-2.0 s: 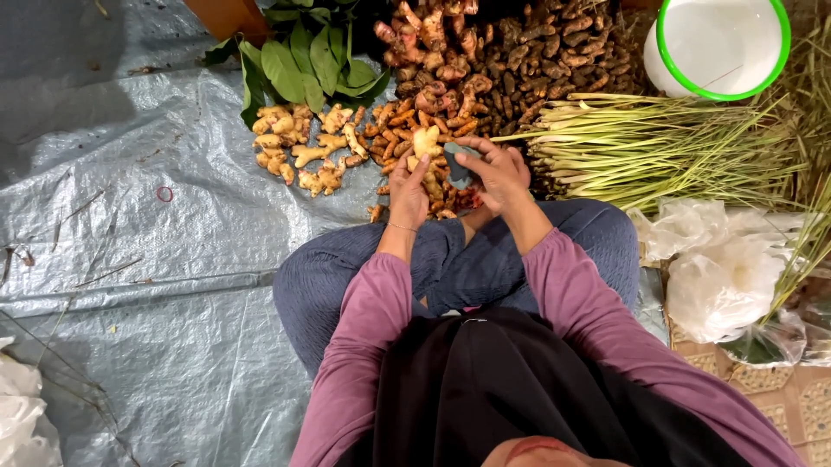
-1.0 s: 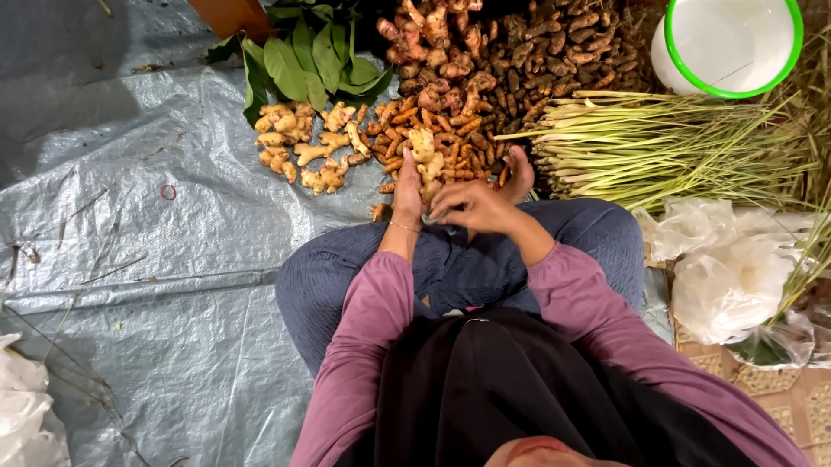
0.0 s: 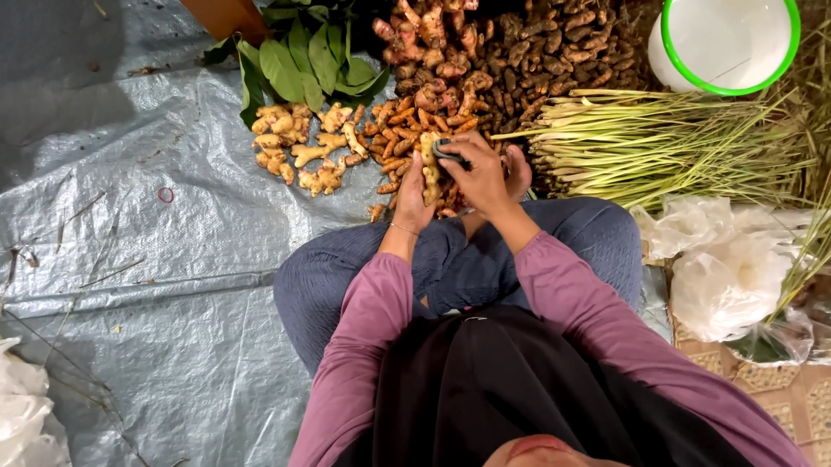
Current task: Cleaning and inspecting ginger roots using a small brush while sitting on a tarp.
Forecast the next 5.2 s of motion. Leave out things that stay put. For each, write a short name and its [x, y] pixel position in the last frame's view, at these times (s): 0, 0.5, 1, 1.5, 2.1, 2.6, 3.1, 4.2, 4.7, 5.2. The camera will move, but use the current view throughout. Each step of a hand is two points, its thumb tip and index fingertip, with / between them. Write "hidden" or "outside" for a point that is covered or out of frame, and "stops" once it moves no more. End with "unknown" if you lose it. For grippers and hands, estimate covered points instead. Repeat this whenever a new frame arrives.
gray-blue scrubbing pad: [448, 153] [449, 187] [450, 153] [463, 166] [457, 164] [451, 169] [458, 171] [449, 164] [467, 153] [440, 165]
left hand: [414, 151]/[435, 154] [413, 154]/[435, 148] [416, 162]/[431, 156] [413, 154]/[434, 149] [415, 156]/[438, 154] [419, 158]/[432, 153] [411, 150]/[434, 147] [431, 151]/[429, 139] [414, 152]/[430, 139] [417, 155]/[425, 150]
right hand: [442, 158]/[439, 147] [444, 192]/[437, 189] [449, 160]/[436, 154] [458, 164]/[453, 163] [447, 155]/[445, 149] [447, 158]/[449, 157] [452, 155]/[459, 152] [445, 159]/[445, 159] [463, 141]/[468, 133] [441, 173]/[431, 165]

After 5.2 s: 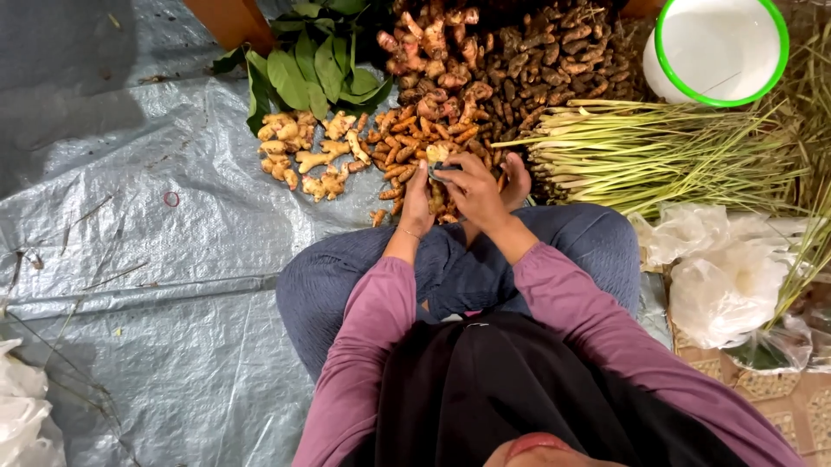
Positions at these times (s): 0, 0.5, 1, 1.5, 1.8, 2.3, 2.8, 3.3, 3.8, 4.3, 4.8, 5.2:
pale yellow ginger root: [438, 160] [428, 161] [426, 159] [429, 163] [429, 165] [442, 170] [439, 169] [437, 163] [448, 171] [451, 162] [456, 171] [448, 176]
gray-blue scrubbing pad: [444, 170] [450, 179] [436, 203] [455, 169] [451, 177] [461, 160] [461, 165] [446, 187] [466, 161] [482, 149] [475, 153] [464, 157]
left hand: [421, 161]/[428, 156] [409, 155]/[426, 150] [406, 152]/[420, 149] [408, 158]/[429, 154] [409, 162]/[431, 159] [422, 161]/[451, 167] [419, 159]/[449, 161] [421, 160]/[428, 151] [460, 180]/[449, 156] [462, 182]/[449, 151] [467, 187]/[458, 159] [457, 185]/[451, 166]
right hand: [445, 178]/[434, 170] [448, 188]/[444, 178] [428, 204]/[423, 200] [451, 164]/[446, 160] [446, 178]/[441, 174] [456, 163]/[454, 156] [453, 166]/[451, 158] [442, 187]/[437, 184] [455, 162]/[453, 153] [471, 143]/[474, 127] [468, 142]/[466, 137] [451, 151]/[455, 140]

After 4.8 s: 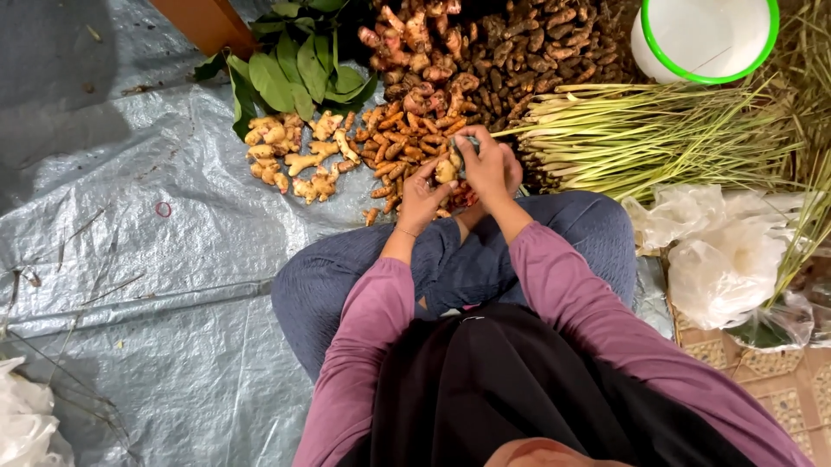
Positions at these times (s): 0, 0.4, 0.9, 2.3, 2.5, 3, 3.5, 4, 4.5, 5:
left hand: [459, 183]/[448, 155] [450, 182]/[442, 162] [444, 178]/[435, 160] [445, 194]/[439, 161] [440, 179]/[432, 153] [448, 182]/[441, 161] [442, 180]/[438, 162] [445, 169]/[450, 152] [449, 183]/[440, 161] [454, 186]/[442, 162]
right hand: [457, 138]/[455, 132] [439, 148]/[443, 136] [464, 126]/[476, 128] [440, 128]/[441, 128] [453, 114]/[448, 116] [448, 134]/[442, 133] [440, 142]/[430, 141] [459, 111]/[461, 114] [455, 130]/[448, 138] [438, 145]/[443, 141]

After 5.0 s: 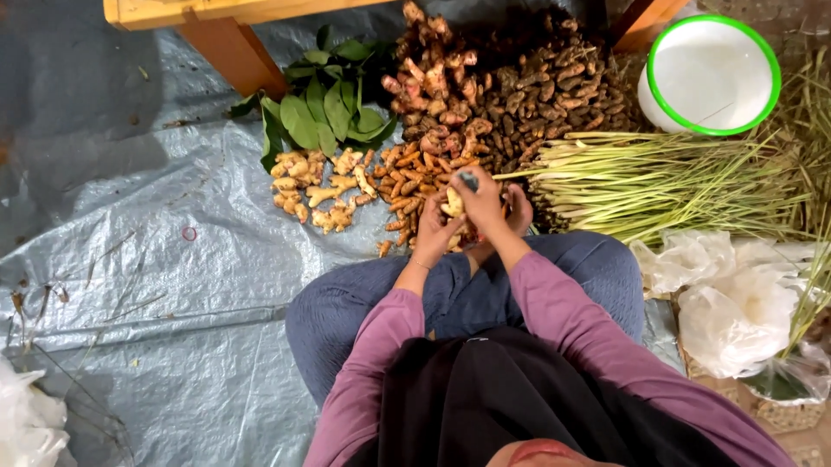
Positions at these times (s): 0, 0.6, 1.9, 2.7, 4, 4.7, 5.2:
pale yellow ginger root: [453, 202] [437, 193] [423, 198] [405, 192] hidden hidden hidden
gray-blue scrubbing pad: [467, 182] [451, 189] [436, 209] [438, 212] outside [522, 28] [493, 203]
left hand: [464, 215]/[453, 192] [439, 201]/[432, 188] [418, 186]/[419, 189] [396, 174]/[391, 182] [469, 198]/[469, 185] [467, 198]/[468, 184] [464, 207]/[464, 194]
right hand: [451, 176]/[455, 172] [439, 183]/[433, 177] [425, 203]/[413, 188] [420, 211]/[423, 189] outside [515, 30]/[499, 7] [502, 212]/[485, 197]

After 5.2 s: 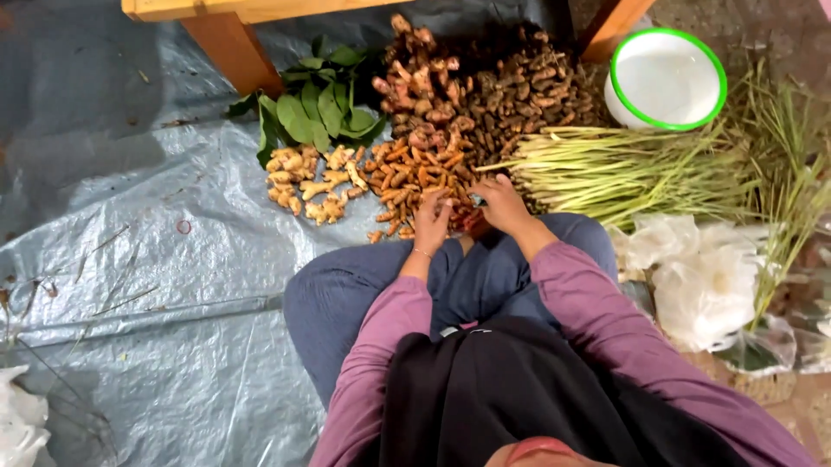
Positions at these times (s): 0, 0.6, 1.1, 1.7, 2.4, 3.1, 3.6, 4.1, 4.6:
gray-blue scrubbing pad: [476, 198] [452, 198] [450, 183] [445, 159] [453, 138] [464, 140] [448, 139] [457, 134] [446, 122]
reddish knobby ginger root: [428, 137] [428, 137] [428, 137] [428, 137] [425, 138] [417, 160] [422, 155] [437, 146] [428, 148]
left hand: [449, 202]/[449, 191] [439, 205]/[436, 188] [441, 200]/[444, 188] [440, 201]/[445, 192] [425, 148]/[411, 129] [430, 169]/[399, 155] [430, 157]/[420, 150] [437, 160]/[432, 150] [427, 164]/[421, 152]
right hand: [486, 207]/[469, 192] [460, 206]/[444, 187] [455, 186]/[438, 174] [440, 158]/[432, 149] [449, 138]/[443, 129] [455, 128]/[448, 120] [437, 132]/[427, 121] [461, 115]/[451, 115] [442, 114]/[434, 108]

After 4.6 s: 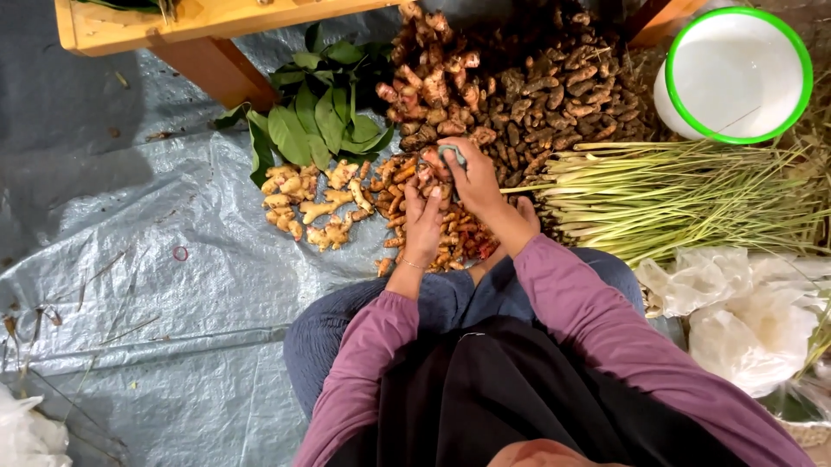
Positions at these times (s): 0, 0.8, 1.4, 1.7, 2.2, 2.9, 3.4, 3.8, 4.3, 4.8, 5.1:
gray-blue scrubbing pad: [452, 154] [448, 160] [474, 152] [451, 155] [467, 158] [461, 160] [436, 171] [461, 157] [459, 162] [467, 158] [491, 146]
reddish knobby ginger root: [435, 171] [435, 178] [442, 173] [437, 177] [438, 171] [439, 172] [433, 183] [442, 175] [441, 177] [448, 189] [443, 185]
left hand: [435, 190]/[428, 175] [441, 192]/[435, 177] [441, 193]/[437, 177] [443, 193]/[437, 177] [429, 186]/[428, 172] [428, 186]/[433, 176] [422, 185]/[429, 171] [434, 189]/[440, 176] [436, 186]/[439, 170] [437, 188]/[445, 175] [442, 194]/[428, 173]
right hand: [447, 148]/[438, 137] [440, 157]/[433, 141] [480, 123]/[460, 119] [443, 153]/[436, 138] [479, 126]/[456, 121] [457, 137]/[447, 123] [432, 165]/[423, 151] [462, 138]/[451, 128] [445, 144]/[442, 132] [455, 139]/[449, 133] [503, 117]/[482, 111]

